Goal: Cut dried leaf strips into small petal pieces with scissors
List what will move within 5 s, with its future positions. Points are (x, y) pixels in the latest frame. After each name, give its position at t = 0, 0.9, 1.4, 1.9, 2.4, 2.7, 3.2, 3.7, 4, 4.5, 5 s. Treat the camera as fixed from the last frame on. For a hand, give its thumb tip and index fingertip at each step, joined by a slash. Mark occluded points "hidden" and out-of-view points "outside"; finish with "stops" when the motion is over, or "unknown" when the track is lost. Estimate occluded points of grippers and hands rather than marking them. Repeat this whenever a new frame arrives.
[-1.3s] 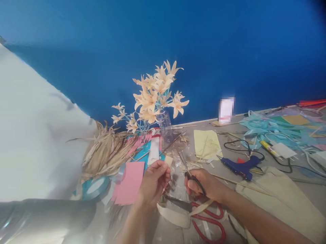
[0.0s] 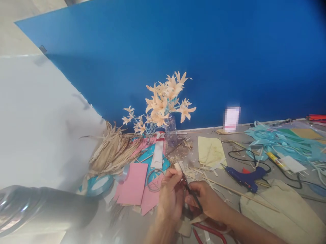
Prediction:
black-handled scissors: (187, 186) (201, 177) (203, 178) (206, 178) (207, 176) (209, 175) (205, 176) (190, 196) (190, 196) (190, 197) (202, 180)
small pale dried leaf piece: (178, 167) (189, 186) (194, 187) (193, 192) (195, 191) (196, 186) (190, 181) (175, 178) (174, 178) (172, 179) (183, 178)
left hand: (182, 173)/(178, 178) (189, 192)/(185, 191) (194, 188)/(191, 193) (193, 192)/(190, 197) (194, 190)/(191, 194) (195, 187)/(194, 192) (189, 183)/(187, 186) (172, 180)/(172, 179) (172, 180)/(171, 180) (172, 181)/(169, 180) (181, 182)/(178, 183)
right hand: (183, 200)/(190, 205) (191, 187)/(191, 181) (193, 189)/(194, 185) (196, 193)/(195, 185) (198, 187)/(197, 181) (195, 186)/(198, 182) (193, 184)/(195, 181) (191, 213)/(194, 217) (190, 215)/(195, 217) (189, 216)/(198, 221) (189, 189)/(191, 184)

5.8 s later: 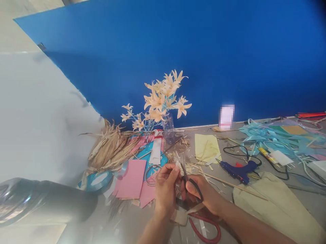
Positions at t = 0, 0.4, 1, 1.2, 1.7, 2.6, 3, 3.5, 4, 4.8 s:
black-handled scissors: (186, 178) (185, 178) (185, 181) (184, 181) (184, 180) (184, 181) (184, 182) (183, 182) (185, 178) (202, 167)
small pale dried leaf piece: (179, 166) (178, 163) (177, 163) (176, 163) (177, 164) (177, 164) (176, 164) (176, 165) (177, 166) (193, 182)
left hand: (178, 167)/(178, 173) (178, 166)/(178, 172) (177, 166)/(177, 172) (176, 166)/(176, 172) (177, 167)/(178, 174) (177, 168)/(177, 174) (176, 168)/(177, 175) (176, 168)/(176, 175) (177, 168)/(176, 173) (189, 194)/(185, 198)
right hand: (188, 184)/(186, 198) (186, 188)/(188, 200) (187, 192)/(190, 204) (185, 193)/(189, 204) (185, 192)/(189, 202) (182, 192)/(189, 201) (180, 193)/(190, 203) (181, 191)/(191, 205) (182, 185)/(189, 197) (193, 177)/(193, 175)

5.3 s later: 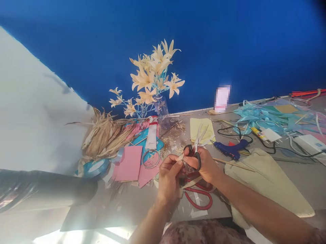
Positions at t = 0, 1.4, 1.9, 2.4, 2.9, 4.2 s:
black-handled scissors: (195, 150) (183, 158) (179, 170) (179, 170) (177, 166) (192, 153)
small pale dried leaf piece: (181, 157) (169, 159) (166, 157) (168, 159) (167, 154) (181, 162)
left hand: (182, 161)/(180, 164) (168, 158)/(167, 161) (166, 157)/(164, 162) (166, 157)/(165, 163) (168, 154)/(167, 159) (180, 163)/(179, 164)
right hand: (183, 159)/(185, 155) (181, 166)/(183, 173) (176, 183)/(183, 184) (175, 181)/(182, 182) (175, 178)/(180, 180) (183, 164)/(184, 159)

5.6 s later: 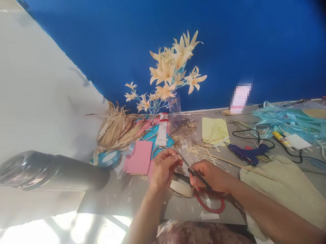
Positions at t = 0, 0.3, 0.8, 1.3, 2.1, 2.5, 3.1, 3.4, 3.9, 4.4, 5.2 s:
black-handled scissors: (192, 170) (192, 171) (203, 154) (210, 154) (213, 147) (219, 136) (214, 137) (200, 155) (213, 135) (213, 134) (218, 129)
small pale dried leaf piece: (179, 157) (178, 158) (191, 163) (195, 162) (200, 154) (190, 124) hidden hidden hidden hidden hidden
left hand: (179, 156)/(176, 159) (179, 157)/(175, 159) (191, 161)/(187, 163) (189, 157)/(194, 163) (200, 154)/(196, 159) (191, 124)/(187, 127) (197, 126)/(199, 128) (202, 143)/(207, 158) (175, 146)/(176, 147) (173, 161)/(178, 160) (176, 159)/(178, 163)
right hand: (188, 186)/(196, 185) (189, 184)/(196, 187) (191, 166)/(194, 161) (196, 166)/(201, 161) (200, 155)/(202, 153) (208, 141)/(208, 142) (205, 145)/(206, 150) (197, 165)/(201, 165) (208, 145)/(204, 141) (209, 141)/(205, 140) (215, 133)/(210, 136)

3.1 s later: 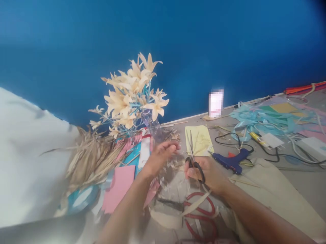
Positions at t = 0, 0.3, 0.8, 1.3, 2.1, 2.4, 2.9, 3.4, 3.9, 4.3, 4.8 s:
black-handled scissors: (193, 160) (182, 183) (193, 157) (194, 154) (197, 149) (197, 147) (195, 150) (189, 156) (187, 158) (191, 158) (192, 155)
narrow tan dried leaf piece: hidden hidden hidden hidden hidden hidden hidden (162, 159) (179, 169) stops
left hand: (177, 147)/(180, 146) (179, 176)/(188, 191) (155, 177)/(157, 175) (158, 189)/(163, 186) (161, 186)/(164, 190) (158, 166)/(161, 169) (158, 163)/(157, 167) (159, 161)/(161, 164) (178, 172)/(177, 176) (183, 174)/(180, 180) (172, 174)/(177, 176)
right hand: (184, 175)/(188, 175) (178, 200)/(185, 195) (188, 171)/(185, 163) (189, 165)/(187, 160) (194, 155)/(191, 155) (192, 155)/(192, 157) (190, 158)/(189, 160) (183, 167)/(184, 163) (178, 171)/(183, 166) (184, 172)/(185, 165) (184, 168)/(186, 161)

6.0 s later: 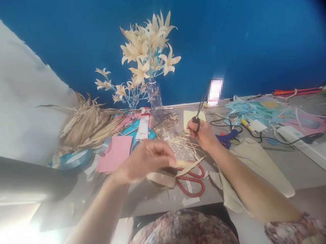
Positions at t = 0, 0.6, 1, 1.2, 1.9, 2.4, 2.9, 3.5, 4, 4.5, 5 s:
black-handled scissors: (197, 118) (189, 124) (191, 121) (210, 109) (190, 126) (187, 130) (191, 127) (198, 120) (185, 130) (183, 134) (186, 131)
long dried leaf strip: (174, 179) (188, 169) (181, 160) (174, 160) (177, 156) (178, 157) (181, 155) (182, 170) (171, 175) stops
left hand: (175, 160)/(176, 165) (185, 176)/(183, 177) (175, 159)/(177, 169) (173, 152)/(173, 162) (178, 148)/(177, 161) (181, 146)/(177, 153) (181, 155)/(177, 165) (155, 155)/(156, 162) (142, 147)/(142, 151) (172, 144)/(171, 150) (167, 146)/(168, 155)
right hand: (188, 124)/(190, 127) (182, 131)/(184, 132) (187, 126)/(188, 130) (203, 112)/(200, 116) (182, 137)/(184, 136) (179, 141)/(182, 140) (185, 136)/(188, 139) (188, 128)/(192, 131) (178, 137)/(181, 133) (175, 145)/(177, 140) (181, 140)/(179, 136)

